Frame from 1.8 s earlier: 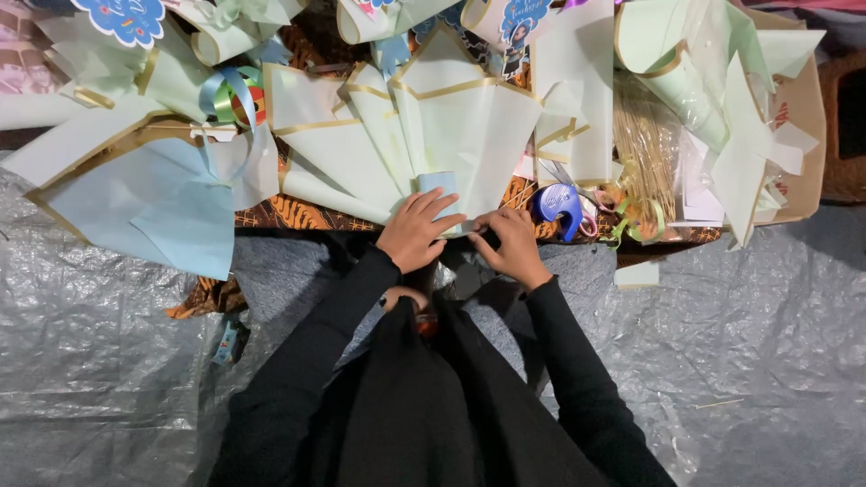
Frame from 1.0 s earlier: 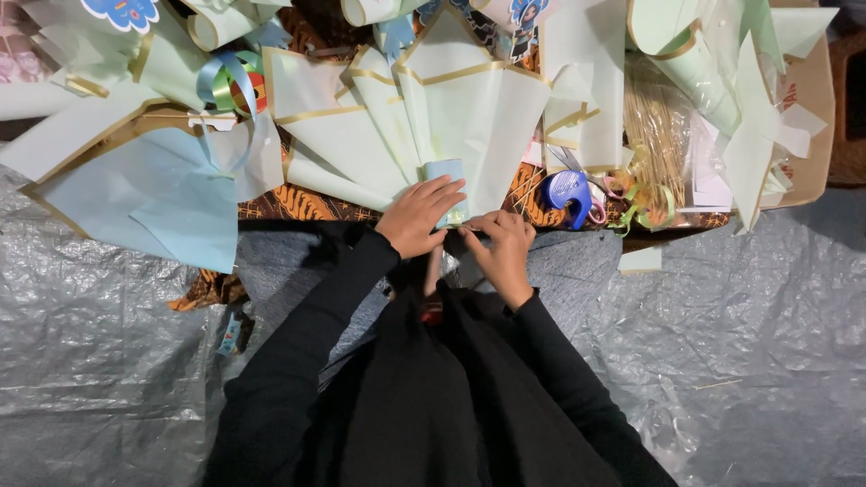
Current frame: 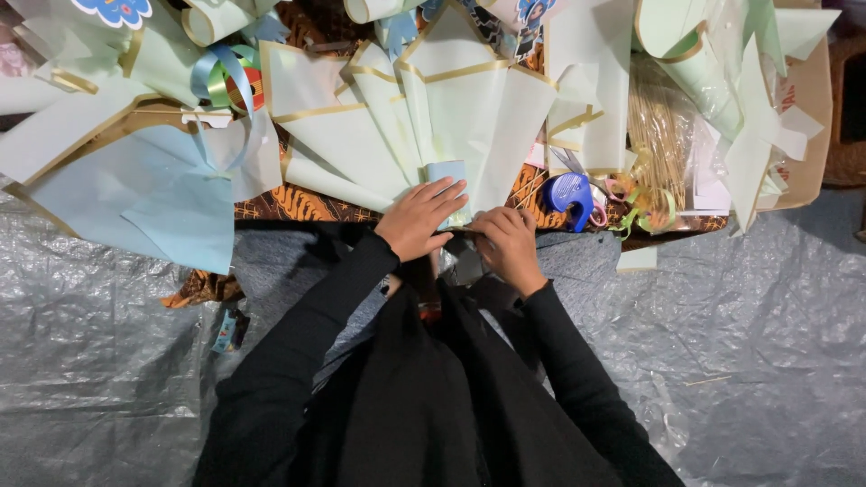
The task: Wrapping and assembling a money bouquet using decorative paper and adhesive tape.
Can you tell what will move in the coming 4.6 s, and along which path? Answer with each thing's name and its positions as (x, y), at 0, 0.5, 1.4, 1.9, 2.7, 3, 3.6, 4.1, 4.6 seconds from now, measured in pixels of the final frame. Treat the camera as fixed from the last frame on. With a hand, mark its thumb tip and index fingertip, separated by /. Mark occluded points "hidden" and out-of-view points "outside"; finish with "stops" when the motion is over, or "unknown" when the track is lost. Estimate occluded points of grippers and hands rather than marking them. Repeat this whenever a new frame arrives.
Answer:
left hand: (450, 229)/(470, 194) (449, 230)/(468, 192) (461, 225)/(467, 192) (448, 233)/(445, 212) (455, 221)/(446, 208) (438, 199)/(449, 195) (454, 180)/(456, 149) (454, 198)/(459, 167) (459, 233)/(459, 168)
right hand: (472, 230)/(471, 227) (471, 220)/(478, 224) (470, 220)/(474, 216) (469, 214)/(473, 211) (468, 216)/(465, 210) (463, 213)/(466, 209) (462, 211)/(465, 209) (463, 226)/(470, 217) (464, 223)/(474, 214)

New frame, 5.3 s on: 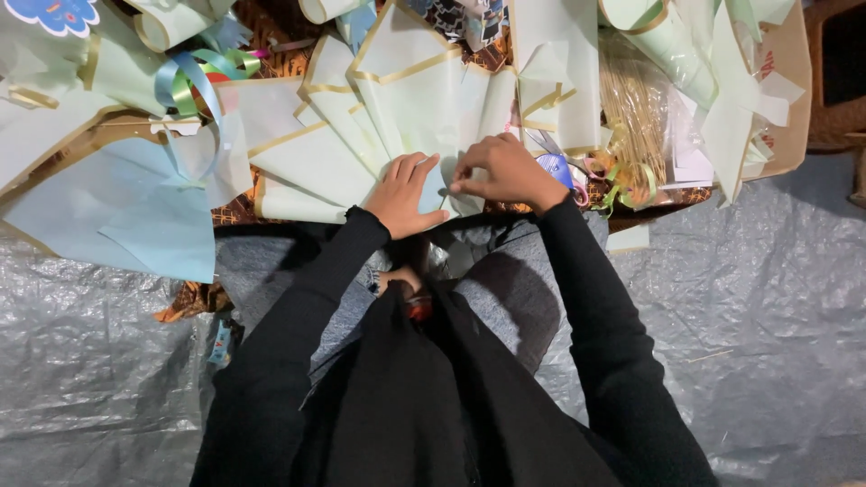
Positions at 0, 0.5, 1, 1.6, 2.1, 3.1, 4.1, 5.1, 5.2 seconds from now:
pale green gold-edged paper fan with blue block: (386, 122) (390, 123) (393, 122) (396, 119) (398, 124) (397, 125) (394, 102) stops
left hand: (447, 211)/(436, 156) (449, 214)/(438, 156) (448, 216)/(438, 155) (448, 212)/(437, 154) (446, 211)/(439, 156) (448, 204)/(440, 153) (456, 174)/(457, 124) (400, 217)/(406, 222) (397, 215)/(405, 219)
right hand: (457, 190)/(463, 184) (475, 214)/(481, 203) (489, 203)/(500, 198) (481, 200)/(481, 188) (457, 233)/(455, 196) (449, 222)/(448, 193) (446, 216)/(436, 198) (429, 207)/(442, 204) (429, 200)/(445, 202)

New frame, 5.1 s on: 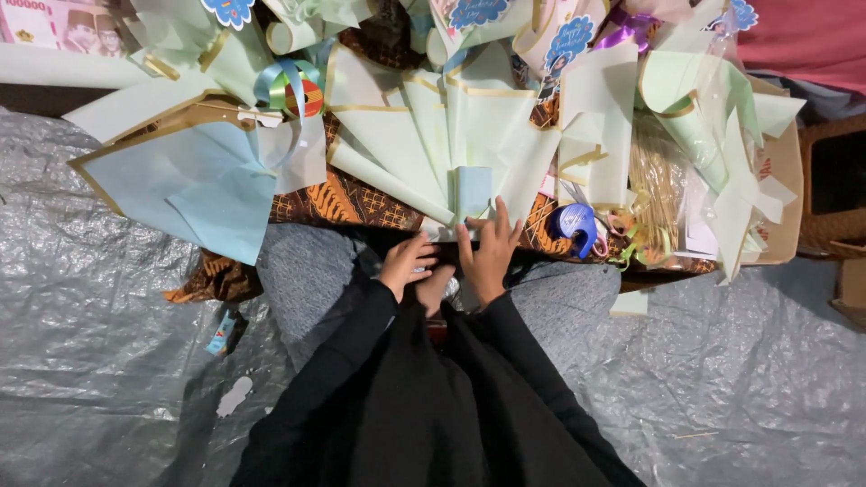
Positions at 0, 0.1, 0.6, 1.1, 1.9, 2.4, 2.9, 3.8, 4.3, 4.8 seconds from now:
pale green gold-edged paper fan with blue block: (447, 133) (446, 134) (452, 131) (459, 135) (434, 145) (420, 146) (469, 126) (457, 147) (462, 139) (458, 140)
pink money bouquet with blue tag and blue bow: (471, 23) (471, 23) (471, 23) (471, 23) (471, 23) (471, 23) (439, 141) (464, 27) outside outside
left hand: (426, 233)/(426, 241) (425, 230)/(426, 238) (425, 226)/(426, 233) (440, 204)/(446, 219) (349, 155)/(384, 149) (335, 160)/(312, 160) (384, 162)/(391, 125) (395, 74)/(389, 58) (429, 21)/(400, 32) (435, 24)/(397, 20)
right hand: (458, 225)/(470, 225) (459, 219)/(473, 224) (456, 209)/(483, 190) (472, 216)/(502, 196) (452, 216)/(477, 193) (442, 216)/(469, 191) (444, 219)/(472, 196) (450, 216)/(476, 188) stops

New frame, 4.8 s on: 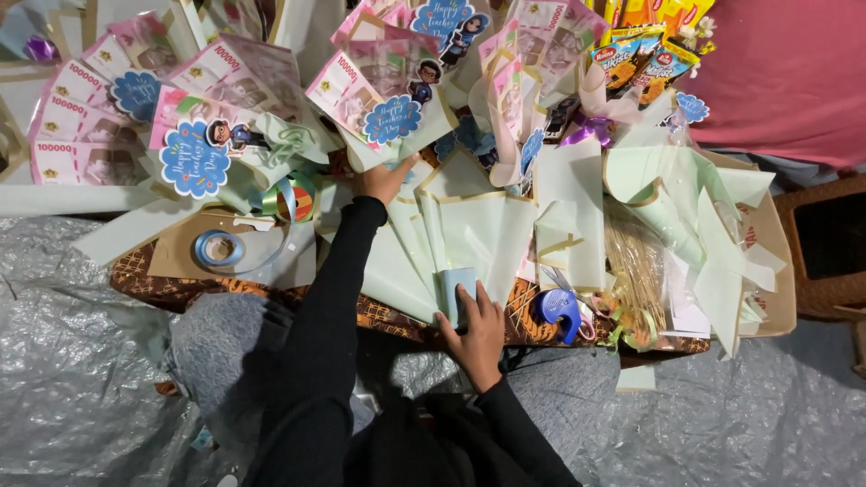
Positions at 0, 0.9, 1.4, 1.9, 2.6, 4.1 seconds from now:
pink money bouquet with blue tag and blue bow: (383, 103) (307, 115) (333, 102) (334, 109) (332, 177) (332, 177)
left hand: (416, 149)/(384, 143) (371, 163)/(350, 159) (381, 139)/(357, 135) (393, 152)/(374, 151) (381, 179)/(383, 214) (468, 296)/(467, 290)
right hand: (435, 313)/(459, 287) (435, 314)/(458, 289) (434, 314)/(458, 288) (433, 313)/(459, 285) (436, 314)/(461, 286) (475, 337)/(475, 311)

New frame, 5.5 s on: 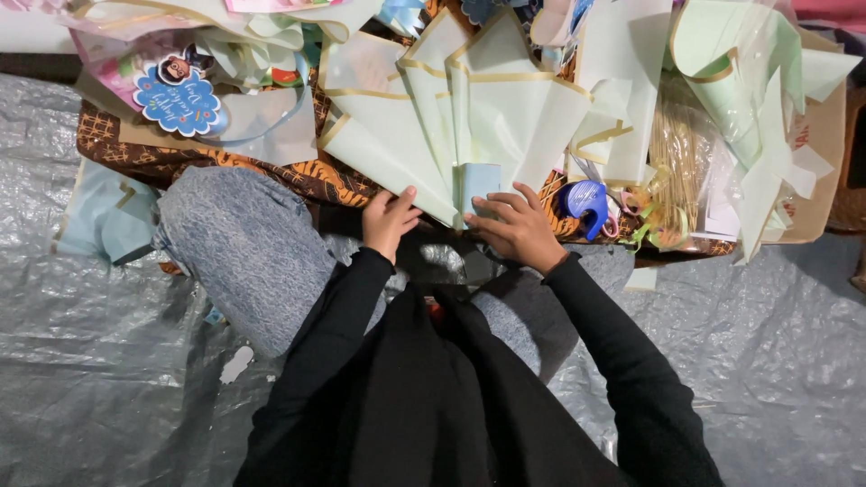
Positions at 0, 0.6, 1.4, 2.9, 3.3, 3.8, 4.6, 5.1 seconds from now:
left hand: (415, 188)/(397, 187) (458, 228)/(447, 223) (461, 225)/(470, 200) (471, 236)/(487, 216) (476, 234)/(492, 212) (492, 239)/(496, 215) stops
right hand: (475, 224)/(469, 217) (477, 220)/(469, 213) (490, 222)/(471, 209) (507, 231)/(510, 233) (515, 232)/(509, 230) (503, 261)/(505, 248) (499, 247)/(514, 254) (482, 267)/(499, 257)

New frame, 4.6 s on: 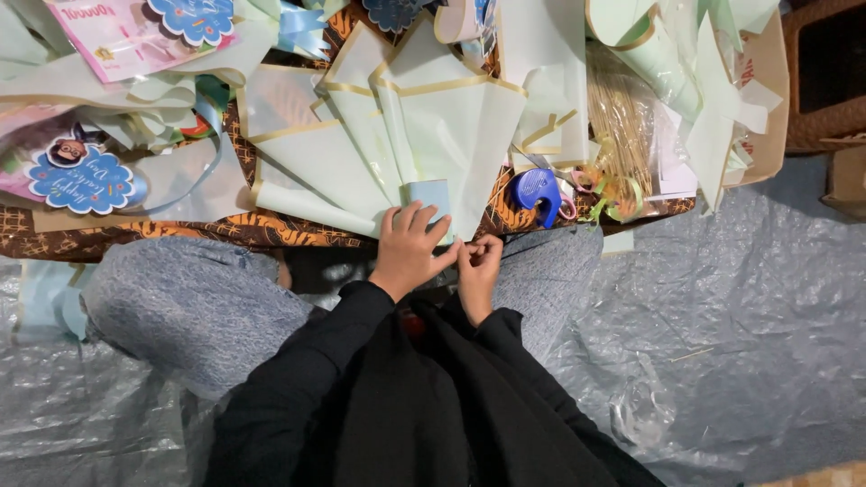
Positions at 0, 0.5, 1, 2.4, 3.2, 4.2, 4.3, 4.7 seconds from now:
right hand: (462, 240)/(478, 244) (449, 264)/(464, 250) (438, 277)/(460, 245) (439, 266)/(452, 231) (460, 240)/(457, 225) (459, 219)/(468, 220) (455, 216)/(476, 208) (478, 218)/(468, 209)

